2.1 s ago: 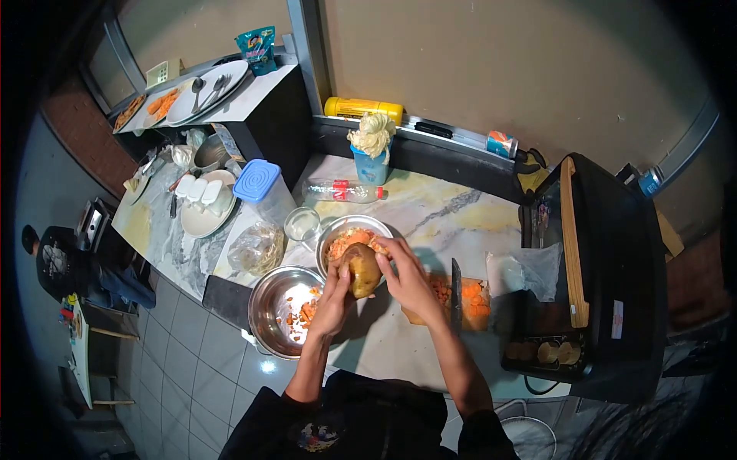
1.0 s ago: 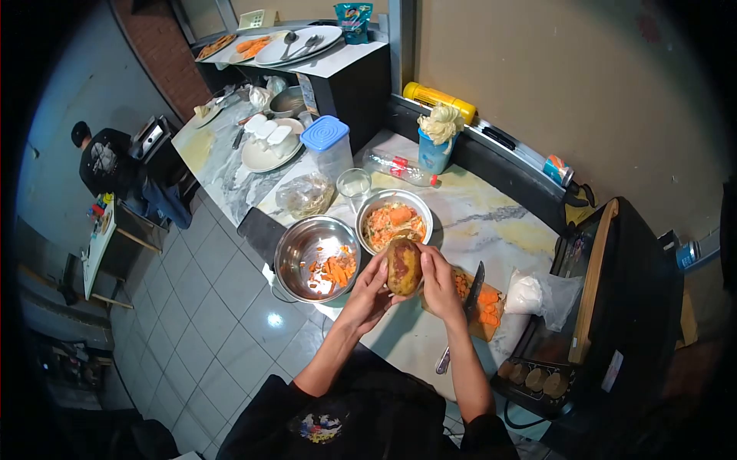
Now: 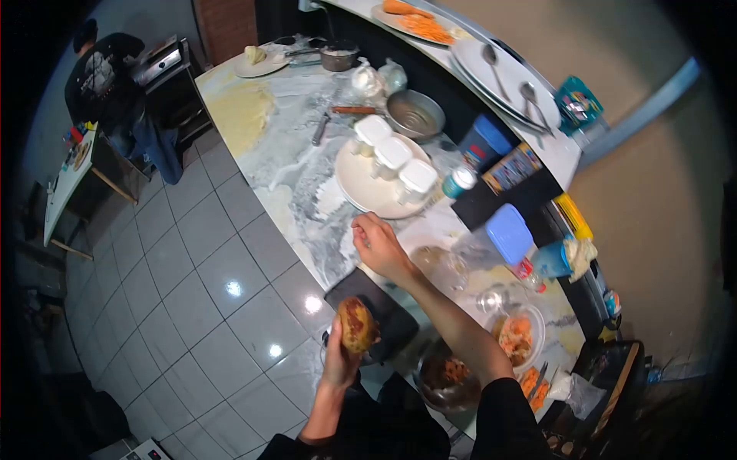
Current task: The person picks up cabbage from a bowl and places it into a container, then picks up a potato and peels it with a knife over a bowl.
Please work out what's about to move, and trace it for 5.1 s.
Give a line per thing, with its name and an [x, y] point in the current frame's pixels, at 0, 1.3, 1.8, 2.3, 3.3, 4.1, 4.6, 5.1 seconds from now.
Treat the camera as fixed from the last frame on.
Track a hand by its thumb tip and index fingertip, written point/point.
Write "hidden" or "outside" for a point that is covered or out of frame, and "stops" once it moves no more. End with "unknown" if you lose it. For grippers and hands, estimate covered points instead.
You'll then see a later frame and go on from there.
large brown potato: [356, 324] [290, 318] [500, 374] [528, 411] [477, 412] [456, 388] stops
large steel chef's knife: [322, 124] [315, 163] [567, 341] [550, 415] [485, 446] [454, 411] [460, 400] [459, 409]
left hand: [334, 320]/[359, 306] [264, 307]/[298, 301] [501, 358]/[510, 356] [535, 398]/[533, 404] [469, 410]/[483, 397] [449, 384]/[454, 369] [452, 385]/[454, 368] [454, 385]/[460, 372]
right hand: [357, 231]/[355, 226] [315, 183]/[323, 176] [558, 375]/[548, 379] [538, 434]/[522, 441] [490, 447]/[498, 437] [462, 423]/[475, 416] [465, 417]/[478, 413] [467, 423]/[475, 420]

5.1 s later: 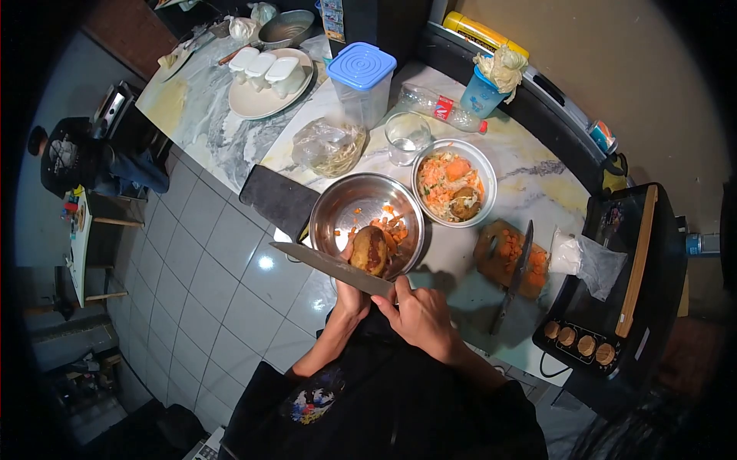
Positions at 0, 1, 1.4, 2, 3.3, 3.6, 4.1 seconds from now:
large brown potato: [368, 252] [377, 259] [381, 262] [379, 267] [366, 272] [368, 272] [373, 280]
large steel chef's knife: [342, 271] [346, 267] [342, 264] [349, 269] [339, 264] [340, 262] [335, 251]
left hand: [344, 246]/[366, 234] [354, 259]/[375, 246] [353, 260]/[378, 247] [349, 262]/[379, 251] [339, 270]/[373, 256] stops
right hand: [377, 297]/[398, 296] [382, 299]/[406, 298] [382, 295]/[410, 294] [384, 297]/[416, 289] [382, 291]/[412, 284] [381, 291]/[406, 269] [381, 285]/[406, 277]

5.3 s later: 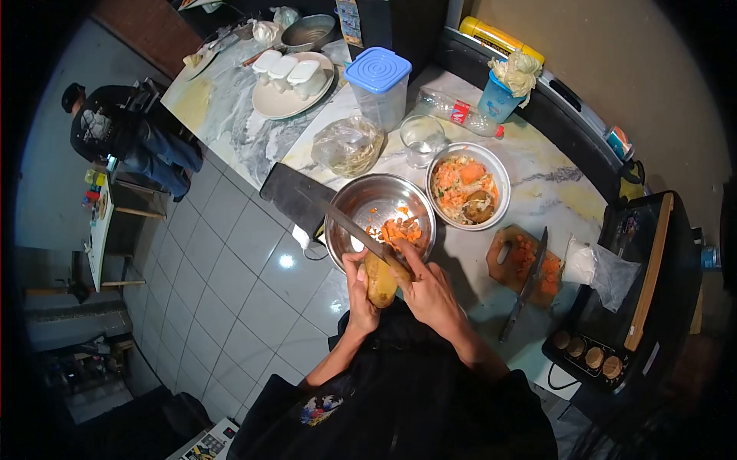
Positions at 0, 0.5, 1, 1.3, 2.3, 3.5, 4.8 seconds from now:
large brown potato: [380, 279] [370, 267] [361, 234] [369, 242] [368, 248] [374, 233] [393, 232]
large steel chef's knife: [360, 235] [349, 213] [374, 182] [387, 180] [382, 208] [362, 254] [400, 182]
left hand: [356, 271]/[366, 254] [352, 262]/[355, 249] [343, 222]/[360, 215] [352, 226]/[368, 220] [340, 232]/[370, 225] [346, 220]/[367, 218] [365, 220]/[399, 219]
right hand: [395, 274]/[401, 246] [382, 252]/[380, 234] [385, 235]/[385, 229] [403, 228]/[399, 234] [409, 254]/[417, 226] [395, 287]/[411, 244] [412, 230]/[416, 205]

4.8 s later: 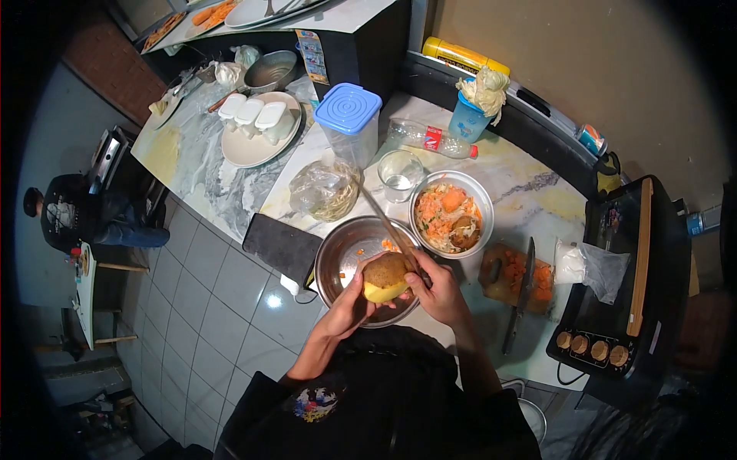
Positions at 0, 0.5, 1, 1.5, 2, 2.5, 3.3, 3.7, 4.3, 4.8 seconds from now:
large steel chef's knife: [387, 227] [371, 239] [355, 303] [356, 301] [352, 300] [349, 300] [345, 293] stops
left hand: [358, 270]/[390, 262] [357, 262]/[378, 249] [355, 257]/[381, 250] [356, 258]/[386, 246] [361, 262]/[388, 253] [359, 266]/[389, 256] [361, 269]/[389, 251] [356, 272]/[380, 250] [356, 270]/[384, 246] [353, 270]/[385, 259]
right hand: [406, 273]/[406, 246] [403, 282]/[407, 245] [385, 327]/[401, 276] [389, 326]/[402, 277] [387, 324]/[403, 276] [386, 326]/[403, 276] [387, 323]/[402, 270] [385, 323]/[400, 273] [386, 323]/[397, 275] [382, 323]/[395, 276]

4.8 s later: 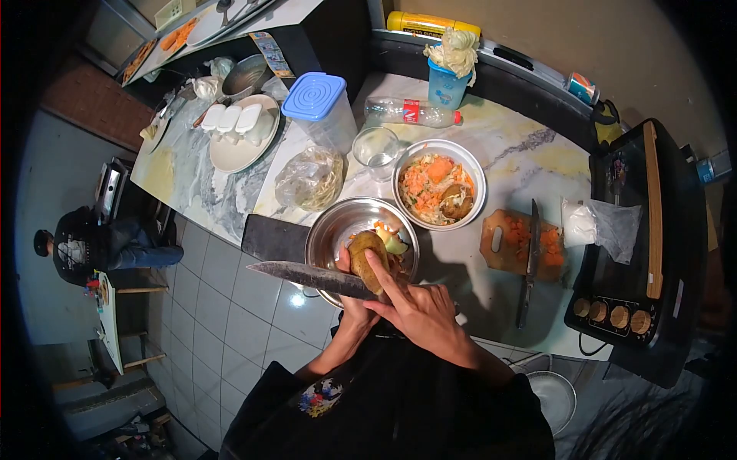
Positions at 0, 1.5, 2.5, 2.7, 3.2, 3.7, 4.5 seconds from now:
large brown potato: [368, 261] [357, 269] [372, 280] [369, 285] [346, 278] [343, 272] [347, 264]
large steel chef's knife: [324, 279] [316, 283] [328, 284] [340, 266] [328, 235] [323, 219] [326, 242]
left hand: [335, 254]/[369, 240] [323, 268]/[351, 243] [338, 276]/[367, 249] [335, 275]/[368, 255] [314, 265]/[347, 252] [313, 259]/[347, 248] [319, 251]/[349, 241]
right hand: [369, 306]/[373, 255] [367, 305]/[365, 253] [393, 304]/[377, 257] [394, 289]/[384, 242] [370, 262]/[373, 234] [368, 252]/[373, 244] [371, 269]/[370, 238]

